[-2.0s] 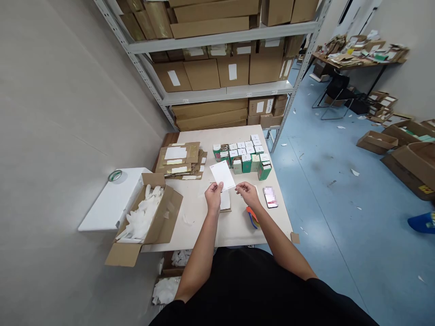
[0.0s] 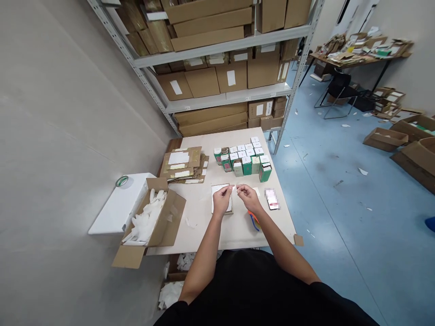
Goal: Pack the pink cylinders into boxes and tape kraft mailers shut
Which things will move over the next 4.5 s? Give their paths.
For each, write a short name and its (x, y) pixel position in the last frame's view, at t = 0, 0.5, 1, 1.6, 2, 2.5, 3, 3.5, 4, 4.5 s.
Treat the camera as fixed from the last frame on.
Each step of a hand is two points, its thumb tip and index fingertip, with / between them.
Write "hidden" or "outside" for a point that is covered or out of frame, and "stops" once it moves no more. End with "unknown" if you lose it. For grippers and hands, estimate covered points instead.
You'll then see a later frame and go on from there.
white label sheet: (232, 190) (233, 187) (220, 190) (126, 248) outside outside outside (151, 226) (229, 188) hidden
small white backing paper piece: hidden hidden hidden (179, 225) (124, 292) (150, 281) hidden hidden hidden hidden
left hand: (233, 187)/(233, 186) (233, 189)/(234, 190) (223, 195)/(225, 202) (115, 258)/(127, 251) outside outside outside (164, 235)/(162, 230) (229, 209)/(222, 199) (231, 209)/(222, 197)
right hand: (237, 190)/(238, 193) (239, 189)/(240, 192) (225, 194)/(229, 194) (174, 222)/(180, 222) (122, 289)/(130, 282) (152, 284)/(151, 278) (117, 303)/(124, 295) (153, 232)/(156, 236) (231, 194)/(232, 196) unknown

